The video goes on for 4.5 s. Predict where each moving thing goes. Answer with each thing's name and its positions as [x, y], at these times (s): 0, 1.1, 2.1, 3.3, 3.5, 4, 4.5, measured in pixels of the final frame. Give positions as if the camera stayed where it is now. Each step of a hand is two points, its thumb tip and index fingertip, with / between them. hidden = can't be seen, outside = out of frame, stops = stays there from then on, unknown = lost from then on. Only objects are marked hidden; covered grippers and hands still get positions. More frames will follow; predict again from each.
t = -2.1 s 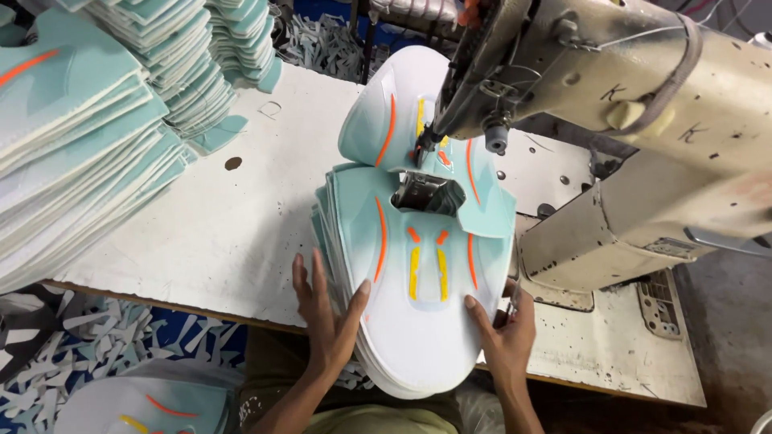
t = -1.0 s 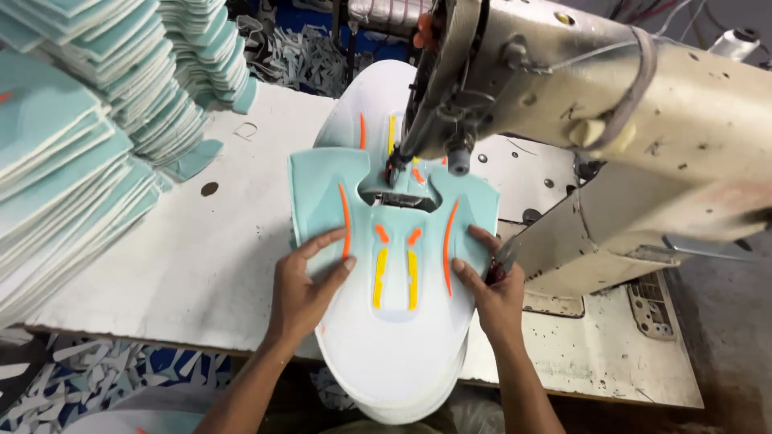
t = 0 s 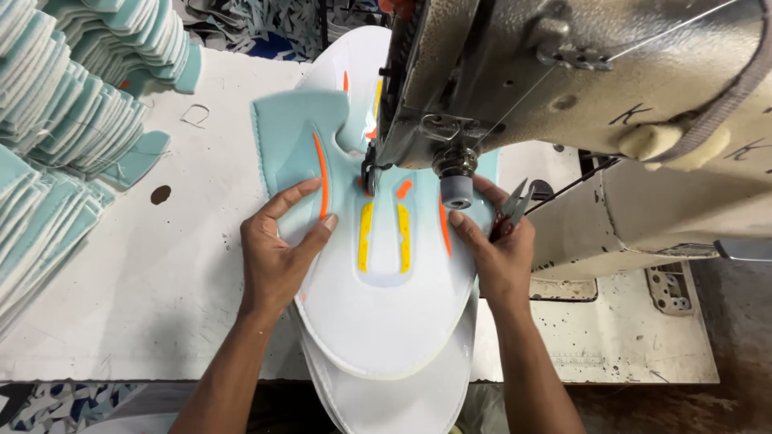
red-handled thread snips: [510, 216] [474, 169] [525, 181] [493, 187] [493, 189] [455, 307] [466, 395]
mint and white shoe upper: [372, 87] [331, 27] [344, 10] hidden hidden hidden hidden
mint and white shoe upper: [384, 239] [381, 216] [381, 216] [385, 204] [386, 199] [396, 208] [402, 204]
left hand: [331, 221]/[316, 184] [347, 57]/[345, 46] [279, 31]/outside [358, 246]/[345, 203] [358, 239]/[346, 193] [329, 199]/[302, 137] [363, 262]/[343, 212]
right hand: [450, 216]/[471, 182] [470, 179]/[471, 163] [487, 174]/[503, 163] [458, 200]/[457, 181] [459, 198]/[461, 184] [421, 296]/[419, 277] [441, 370]/[423, 357]

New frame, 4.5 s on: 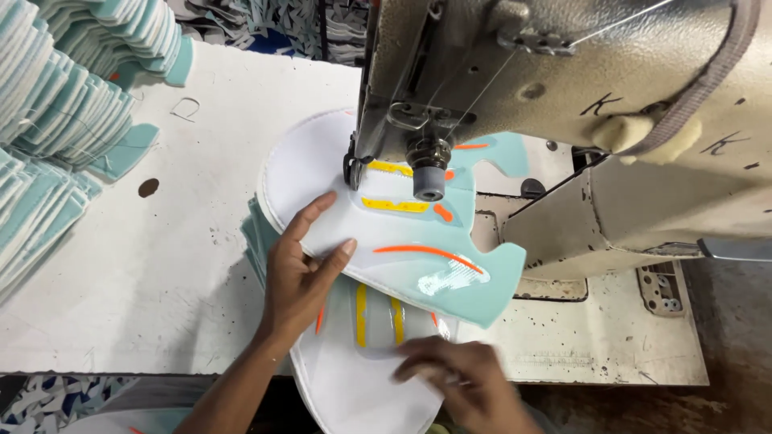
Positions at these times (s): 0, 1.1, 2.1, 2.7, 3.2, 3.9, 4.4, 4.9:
red-handled thread snips: [449, 376] [505, 247] [495, 169] [495, 319] [563, 388] [498, 269] [495, 233] [489, 217]
mint and white shoe upper: [393, 188] [374, 214] [370, 147] [363, 135] [363, 135] [363, 135] [363, 135] [341, 134]
mint and white shoe upper: [379, 321] [379, 321] [379, 321] [383, 331] [406, 378] [369, 262] [374, 232] [374, 222]
left hand: [351, 243]/[333, 194] [287, 253]/[274, 201] [280, 181]/[261, 139] [336, 349]/[285, 307] [319, 350]/[311, 323] [315, 252]/[307, 218] [320, 223]/[309, 193] [253, 139]/[251, 152]
right hand: [426, 352]/[409, 338] [460, 250]/[467, 231] [461, 178]/[465, 163] [449, 318]/[485, 292] [499, 359]/[557, 324] [448, 262]/[470, 227] [448, 229]/[470, 198] [444, 216]/[462, 184]

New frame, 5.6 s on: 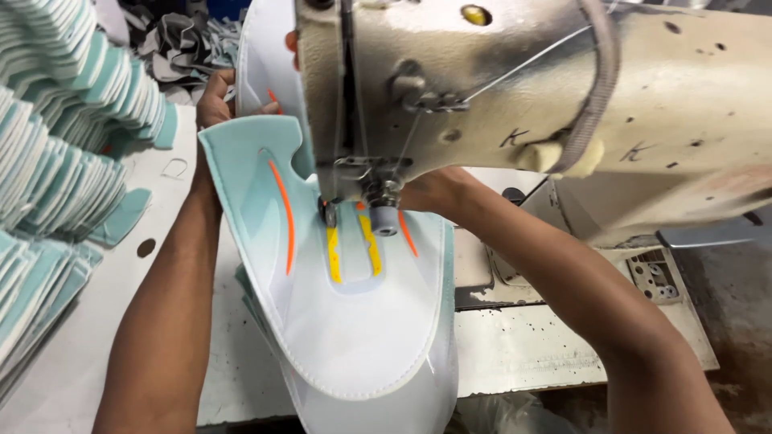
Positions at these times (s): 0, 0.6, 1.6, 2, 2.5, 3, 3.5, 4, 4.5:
red-handled thread snips: [479, 259] [491, 263] [469, 224] [462, 287] [414, 371] [468, 197] [487, 239] [486, 305] [480, 261]
mint and white shoe upper: [353, 251] [360, 276] [362, 243] [361, 242] [372, 253] [383, 238] [370, 267] [357, 273] [352, 244]
left hand: [279, 108]/[255, 79] [277, 334]/[242, 280] [330, 285]/[313, 239] [314, 251]/[304, 195] [361, 316]/[327, 273] [349, 289]/[332, 247] [306, 263]/[306, 208] [284, 311]/[270, 257] [283, 267]/[268, 215]
right hand: [365, 185]/[348, 165] [459, 273]/[455, 238] [432, 240]/[434, 214] [418, 294]/[421, 276] [387, 359]/[379, 336] [448, 199]/[452, 183] [456, 257]/[462, 242] [446, 307]/[449, 285] [440, 265]/[444, 246]

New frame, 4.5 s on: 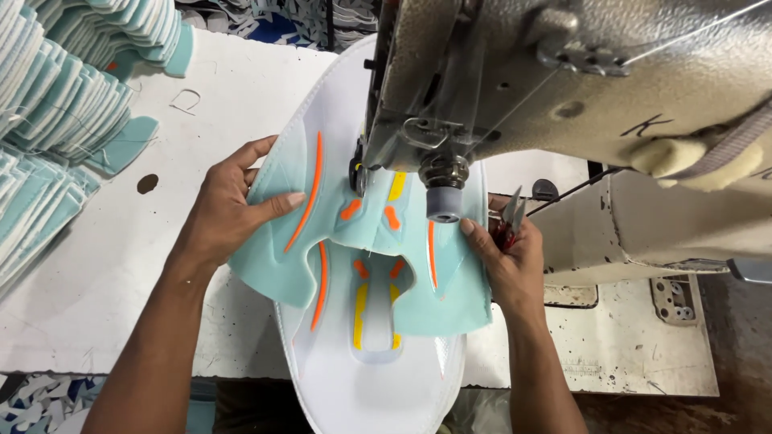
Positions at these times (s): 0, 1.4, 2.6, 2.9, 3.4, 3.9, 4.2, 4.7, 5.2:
red-handled thread snips: [508, 224] outside [503, 242] [503, 219] [514, 172] [513, 148] [512, 135] [501, 201] [497, 169]
mint and white shoe upper: [379, 183] [366, 130] [366, 130] [366, 130] [348, 82] [362, 21] [338, 24] hidden hidden
mint and white shoe upper: [378, 317] outside [377, 235] [381, 220] [388, 198] [388, 198] [388, 198] [386, 209] [386, 176]
left hand: [302, 200]/[291, 144] [321, 408]/[257, 358] [321, 208]/[310, 175] [270, 176]/[259, 142] [272, 88]/[280, 83] [319, 26]/outside [239, 41]/[174, 31] [350, 272]/[336, 222] [351, 225]/[338, 176]
right hand: [465, 223]/[470, 205] [502, 427]/[537, 396] [459, 229]/[484, 199] [460, 211]/[483, 181] [502, 186]/[506, 159] [433, 110]/[424, 111] [487, 134]/[495, 122] [461, 217]/[466, 189] [459, 183]/[463, 157]

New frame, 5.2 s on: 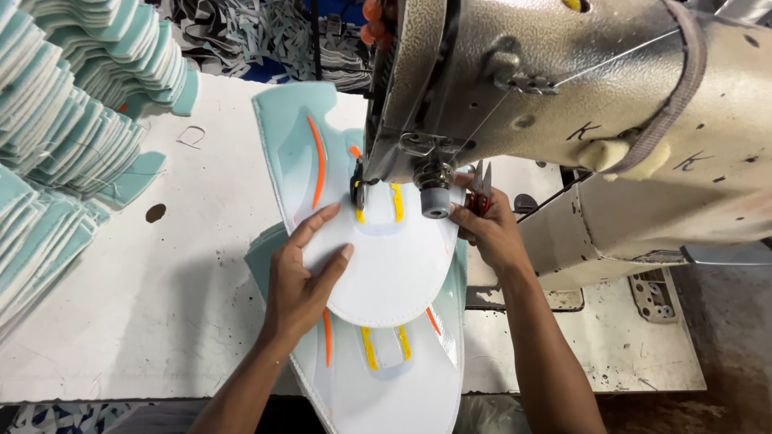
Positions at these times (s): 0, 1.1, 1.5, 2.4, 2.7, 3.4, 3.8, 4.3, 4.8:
red-handled thread snips: [479, 193] [422, 318] [479, 182] [488, 260] [487, 237] [474, 323] [488, 335] outside [490, 300]
mint and white shoe upper: [379, 204] [395, 213] [396, 211] [371, 229] [370, 214] [361, 172] stops
mint and white shoe upper: [386, 348] [386, 348] [386, 348] [386, 348] [386, 348] [386, 348] [364, 399] outside [373, 315]
left hand: [348, 250]/[334, 206] [376, 280]/[342, 235] [346, 248]/[336, 200] [295, 255]/[284, 203] [299, 229]/[288, 180] [313, 356]/[262, 307] [331, 365]/[264, 321] outside [323, 276]/[318, 250]
right hand: [446, 207]/[448, 184] [395, 310]/[389, 283] [459, 185]/[467, 169] [447, 264]/[456, 250] [448, 239]/[454, 228] [458, 322]/[476, 306] [438, 346]/[476, 314] [488, 420]/[520, 371] [449, 296]/[458, 276]

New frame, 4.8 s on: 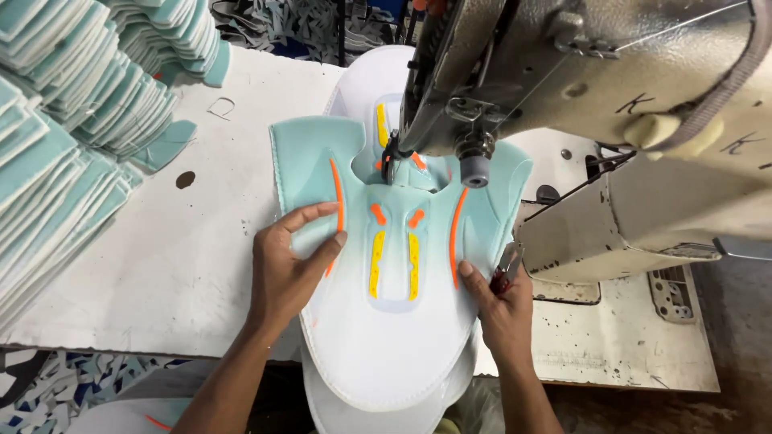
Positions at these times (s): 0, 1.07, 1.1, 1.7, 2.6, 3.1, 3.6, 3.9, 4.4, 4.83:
red-handled thread snips: [504, 270] [500, 215] [499, 211] [506, 213] [516, 215] [509, 190] [504, 175] [507, 199] [444, 291] [530, 283]
mint and white shoe upper: [392, 124] [392, 124] [392, 124] [375, 58] hidden hidden hidden hidden hidden hidden
mint and white shoe upper: [394, 265] [391, 212] [391, 210] [392, 198] [396, 215] [401, 190] [400, 183] [400, 181] [414, 187] [414, 183]
left hand: [342, 235]/[337, 211] [267, 147]/[252, 126] [273, 145]/[263, 130] [306, 68]/[315, 53] [348, 264]/[325, 206] [369, 236]/[356, 193] [365, 207]/[358, 163] [356, 188]/[362, 148] [368, 251]/[330, 204] [380, 221]/[365, 182]
right hand: [464, 264]/[473, 247] [462, 207]/[466, 208] [462, 205]/[466, 206] [461, 150]/[469, 148] [479, 222]/[480, 186] [466, 198]/[469, 177] [467, 182]/[474, 167] [465, 206]/[467, 191] [421, 277]/[420, 247] [507, 263]/[493, 247]

